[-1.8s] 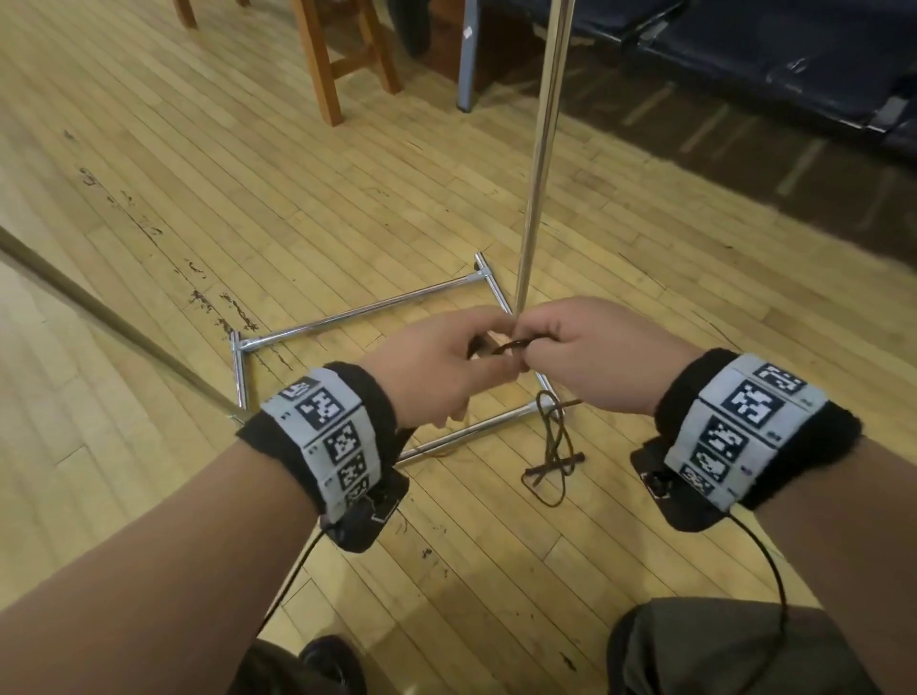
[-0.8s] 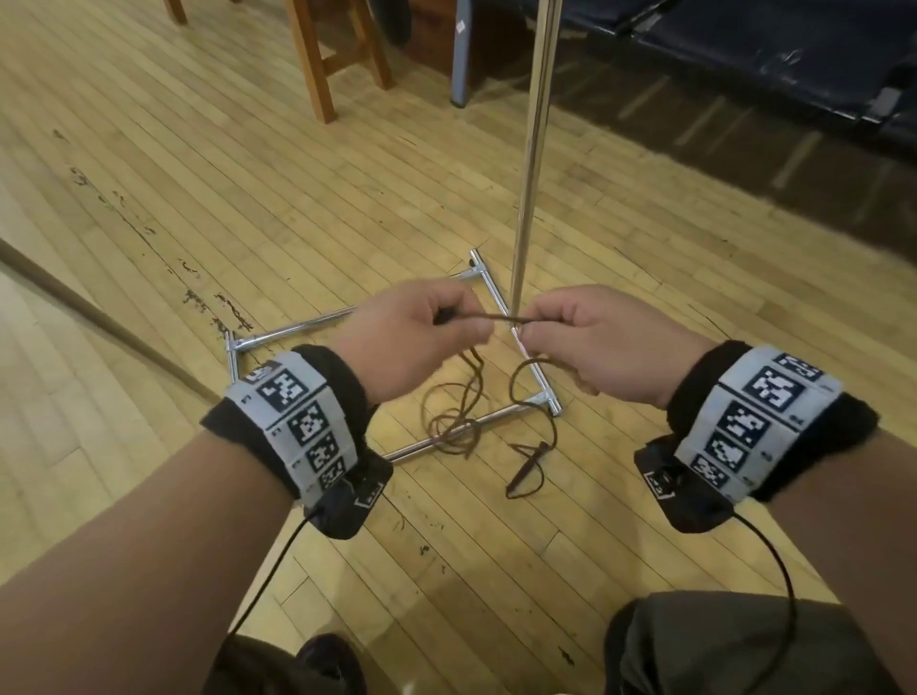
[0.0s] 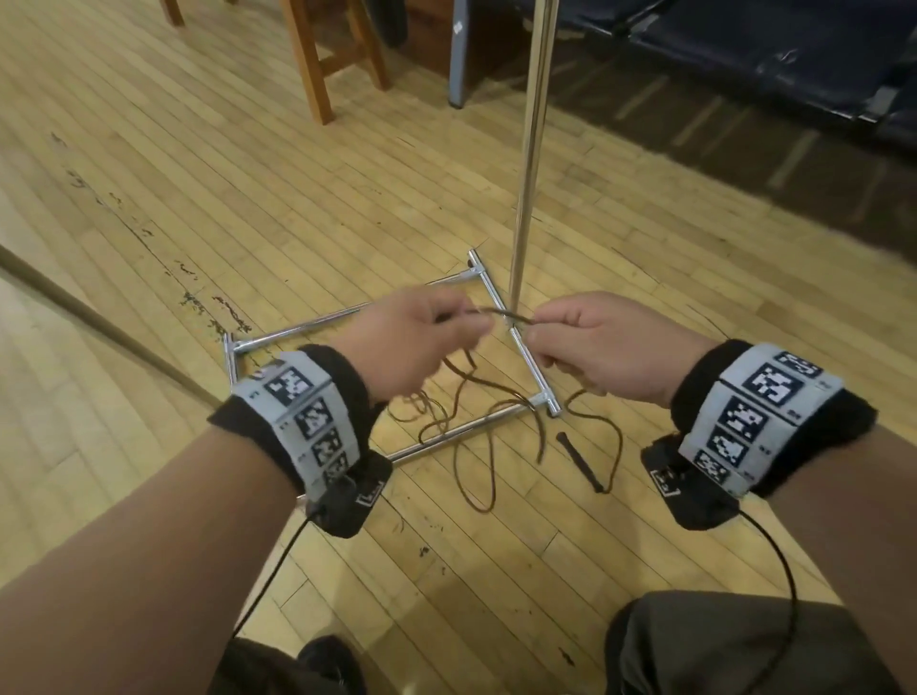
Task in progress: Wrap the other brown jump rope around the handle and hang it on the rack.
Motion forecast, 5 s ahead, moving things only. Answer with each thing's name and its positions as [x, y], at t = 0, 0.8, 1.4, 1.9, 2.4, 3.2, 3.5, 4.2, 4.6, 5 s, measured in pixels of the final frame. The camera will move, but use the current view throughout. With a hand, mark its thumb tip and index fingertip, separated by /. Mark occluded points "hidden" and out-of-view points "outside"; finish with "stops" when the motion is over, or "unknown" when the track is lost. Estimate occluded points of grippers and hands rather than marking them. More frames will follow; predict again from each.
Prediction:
brown jump rope with dark handles: [473, 384] [457, 403] [461, 430] [470, 429] [488, 414] [511, 276] [503, 368] [489, 370] [484, 355] [526, 408]
left hand: [487, 318]/[475, 345] [492, 334]/[490, 350] [495, 357]/[493, 284] [483, 356]/[506, 337] [462, 314]/[500, 286] [489, 253]/[476, 230] [514, 404]/[499, 361] [484, 407]/[476, 390] [486, 377]/[473, 372] [473, 433]/[491, 405]
right hand: [525, 334]/[547, 366] [515, 346]/[535, 373] [524, 316]/[531, 345] [505, 307]/[511, 343] [506, 329]/[502, 356] [552, 269]/[531, 289] [517, 334]/[515, 357] [531, 333]/[537, 360] [534, 354]/[523, 351] [533, 370]/[524, 382]

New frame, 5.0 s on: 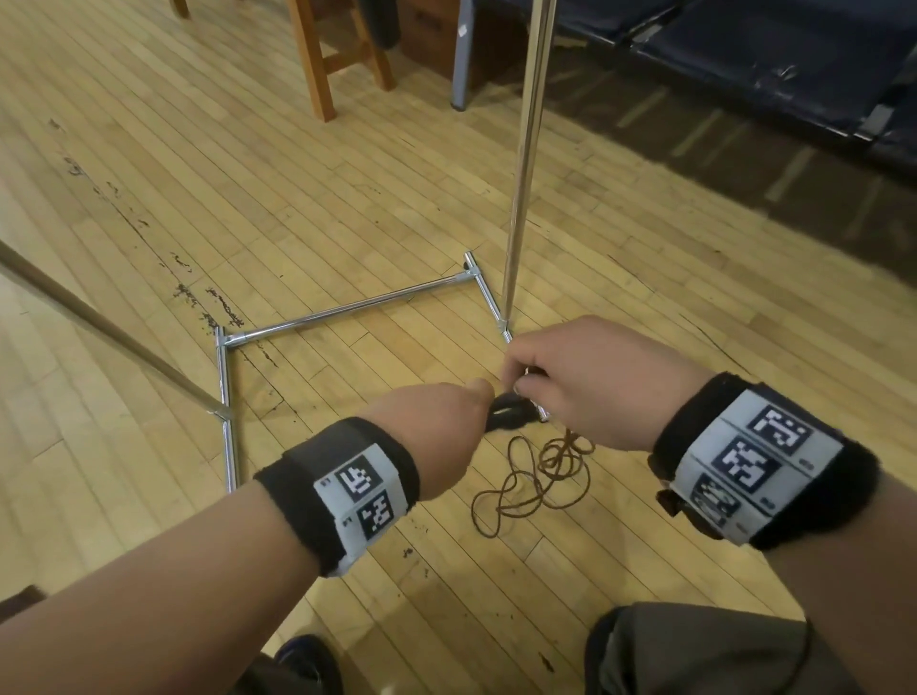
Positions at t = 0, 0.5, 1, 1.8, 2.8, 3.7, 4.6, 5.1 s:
brown jump rope with dark handles: [509, 413] [463, 305] [528, 419] [536, 430] [512, 430] [474, 335] [387, 270] [441, 316]
left hand: [456, 436]/[475, 408] [476, 326]/[469, 333] [508, 431]/[519, 428] [511, 441]/[520, 442] [489, 427]/[503, 424] [488, 398]/[496, 382] [389, 226]/[386, 267] [453, 279]/[449, 317]
right hand: [516, 375]/[507, 386] [514, 344]/[519, 387] [539, 347]/[547, 362] [521, 363]/[538, 381] [497, 396]/[506, 397] [472, 343]/[494, 395] [549, 349]/[573, 387] [524, 405]/[471, 328]

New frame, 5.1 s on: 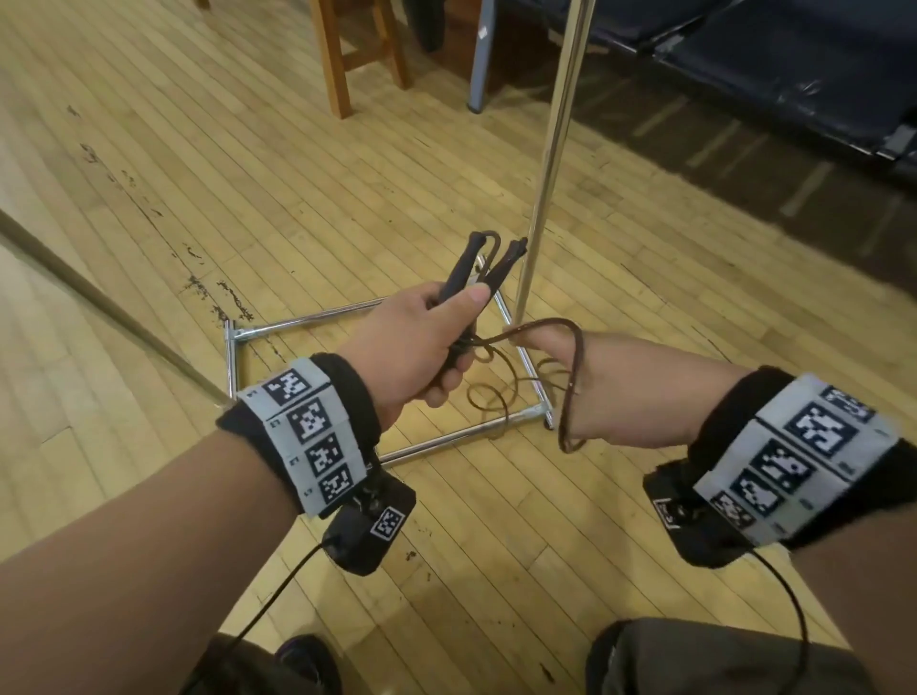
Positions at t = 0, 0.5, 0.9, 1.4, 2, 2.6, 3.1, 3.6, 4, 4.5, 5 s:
brown jump rope with dark handles: [466, 322] [509, 300] [546, 432] [475, 344] [483, 382] [490, 341] [536, 472] [485, 338] [471, 312] [492, 316] [488, 341]
left hand: [480, 286]/[473, 324] [531, 302]/[524, 328] [554, 484]/[538, 438] [464, 370]/[471, 369] [490, 396]/[465, 408] [529, 366]/[509, 375] [524, 498]/[528, 465] [512, 372]/[504, 355] [505, 305]/[501, 311] [513, 343]/[509, 335] [513, 321]/[500, 343]
right hand: [547, 417]/[494, 336] [509, 369]/[493, 345] [551, 428]/[550, 427] [488, 371]/[500, 395] [532, 418]/[508, 419] [514, 424]/[524, 457] [535, 412]/[548, 430] [522, 396]/[534, 428] [535, 387]/[545, 411] [511, 396]/[482, 314] [512, 362]/[509, 384]

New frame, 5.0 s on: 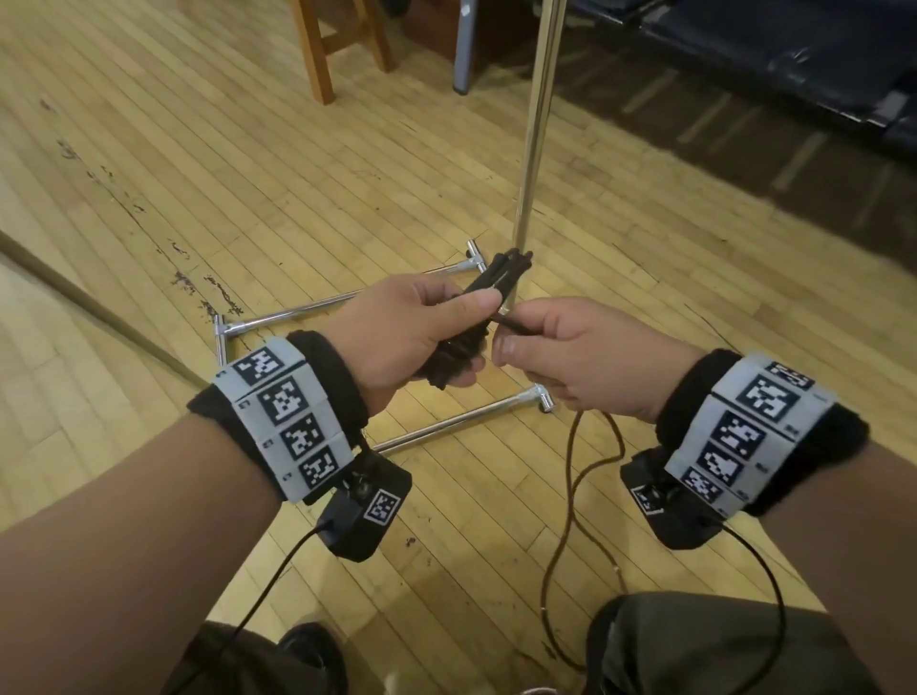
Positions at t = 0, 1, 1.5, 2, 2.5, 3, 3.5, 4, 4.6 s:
brown jump rope with dark handles: [473, 322] [474, 327] [527, 454] [445, 319] [519, 456] [441, 313] [512, 450] [447, 329] [506, 442]
left hand: [497, 300]/[486, 324] [496, 359]/[490, 345] [536, 487]/[524, 475] [473, 351]/[469, 333] [526, 494]/[498, 490] [480, 340]/[474, 330] [533, 483]/[488, 485] [483, 359]/[485, 329] [526, 471]/[474, 480]
right hand: [498, 342]/[495, 365] [500, 366]/[504, 392] [521, 399]/[534, 411] [489, 367]/[504, 403] [496, 394]/[523, 406] [491, 363]/[505, 395] [512, 400]/[518, 408] [496, 356]/[501, 385] [497, 378]/[524, 388]

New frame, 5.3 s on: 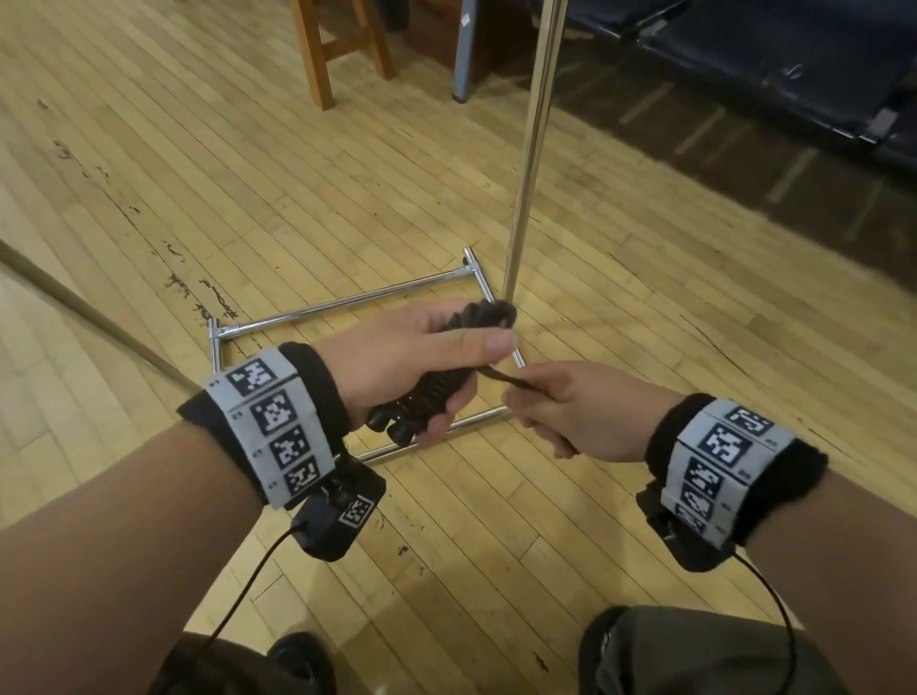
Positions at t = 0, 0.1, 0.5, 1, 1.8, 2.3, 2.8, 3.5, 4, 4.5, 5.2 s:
brown jump rope with dark handles: [441, 375] [458, 404] [503, 423] [429, 370] [458, 359] [455, 364] [447, 385] [441, 378] [443, 382] [460, 378] [450, 380]
left hand: [519, 357]/[496, 362] [537, 375]/[513, 393] [524, 451]/[488, 414] [485, 340]/[470, 348] [492, 372]/[486, 358] [499, 384]/[492, 366] [504, 389]/[500, 369] [487, 281]/[505, 351] [487, 300]/[496, 326] [494, 305]/[515, 325] [482, 311]/[479, 304]
right hand: [505, 391]/[522, 424] [508, 401]/[530, 430] [503, 376]/[504, 386] [485, 320]/[482, 356] [503, 340]/[493, 336] [506, 339]/[499, 325] [490, 342]/[494, 343] [504, 332]/[509, 335] [494, 316]/[488, 314] [505, 325]/[486, 298] [500, 309]/[474, 294]

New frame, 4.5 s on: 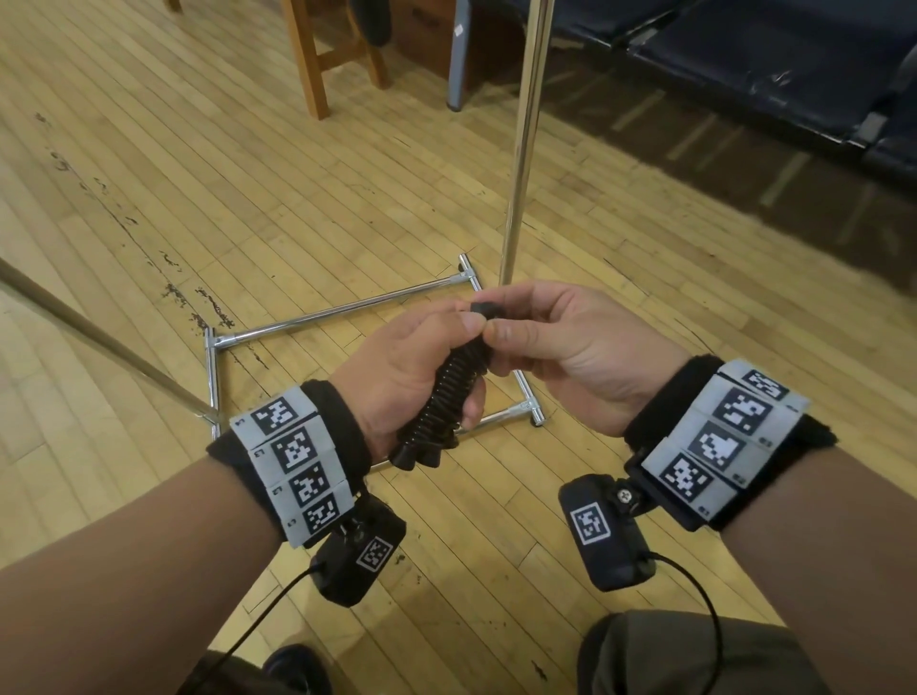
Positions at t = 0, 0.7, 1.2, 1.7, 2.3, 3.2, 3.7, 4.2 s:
brown jump rope with dark handles: [449, 387] [439, 389] [421, 377] [421, 381] [437, 378] [433, 343] [425, 399] [430, 372]
left hand: [481, 315]/[504, 334] [468, 320]/[467, 313] [446, 306]/[451, 300] [442, 307]/[466, 310] [462, 295]/[501, 320] [472, 345]/[451, 301] [472, 405]/[471, 389] [485, 347]/[481, 332]
right hand: [492, 334]/[473, 308] [486, 319]/[462, 303] [478, 294]/[450, 289] [466, 306]/[443, 296] [484, 317]/[462, 288] [488, 327]/[484, 312] [454, 355]/[491, 392] [490, 294]/[502, 343]

